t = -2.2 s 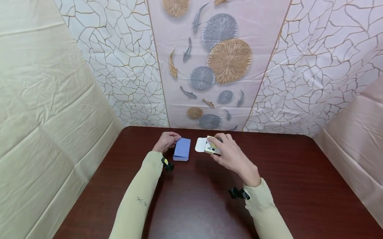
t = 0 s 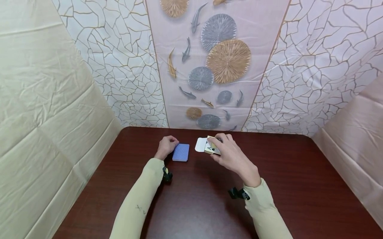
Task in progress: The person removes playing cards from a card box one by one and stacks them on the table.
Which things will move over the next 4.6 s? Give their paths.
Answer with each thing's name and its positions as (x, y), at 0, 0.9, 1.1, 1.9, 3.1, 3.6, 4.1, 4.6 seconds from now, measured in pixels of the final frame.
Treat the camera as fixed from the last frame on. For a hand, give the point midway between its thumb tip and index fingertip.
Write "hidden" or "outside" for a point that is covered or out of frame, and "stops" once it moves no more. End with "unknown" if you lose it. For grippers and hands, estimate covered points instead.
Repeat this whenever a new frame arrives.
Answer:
left hand: (182, 142) (184, 139) (185, 138) (190, 140) (202, 141) (206, 144) stops

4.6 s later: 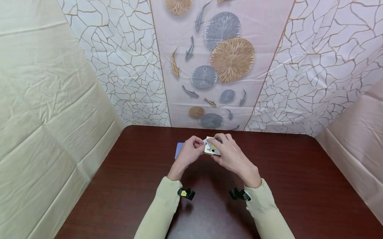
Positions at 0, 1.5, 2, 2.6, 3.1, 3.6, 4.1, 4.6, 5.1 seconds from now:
left hand: (208, 144) (208, 143) (207, 142) (206, 142) (204, 141) (201, 141) (198, 139) (195, 137) (193, 136)

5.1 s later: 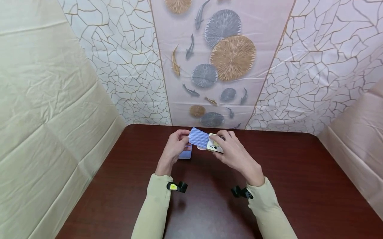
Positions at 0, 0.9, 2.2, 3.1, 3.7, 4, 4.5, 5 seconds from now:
blue-backed playing card: (199, 138) (196, 138) (186, 135) (186, 138) (187, 143) (186, 146) (184, 149) (184, 149)
left hand: (193, 135) (191, 133) (183, 126) (186, 130) (188, 134) (188, 137) (186, 139) (186, 140)

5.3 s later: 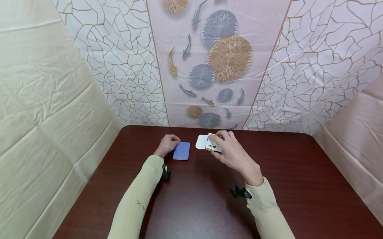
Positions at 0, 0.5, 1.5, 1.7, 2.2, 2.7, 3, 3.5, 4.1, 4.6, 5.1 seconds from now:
left hand: (183, 141) (184, 134) (188, 131) (189, 132) (194, 133) (200, 136) (202, 137) (204, 138) (208, 144) (209, 147) (209, 148)

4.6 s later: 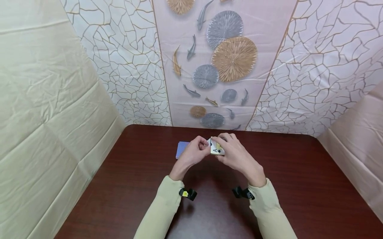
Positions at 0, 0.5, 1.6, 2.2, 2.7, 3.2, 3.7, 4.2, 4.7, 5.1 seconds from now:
blue-backed playing card: hidden hidden (208, 143) (207, 143) (205, 143) (205, 143) (204, 142) (202, 141) stops
left hand: (213, 147) (212, 148) (210, 147) (208, 146) (207, 144) (204, 143) (202, 142) (199, 140) (197, 138) (195, 137)

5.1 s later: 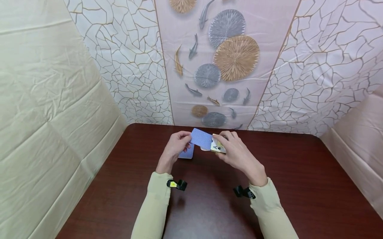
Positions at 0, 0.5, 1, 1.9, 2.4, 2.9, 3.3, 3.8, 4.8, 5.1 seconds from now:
blue-backed playing card: (202, 139) (201, 139) (197, 140) (194, 139) (189, 138) (186, 141) (187, 143) (186, 147) stops
left hand: (196, 136) (194, 136) (191, 134) (192, 130) (188, 129) (187, 130) (187, 133) (187, 136) (188, 139) (188, 139)

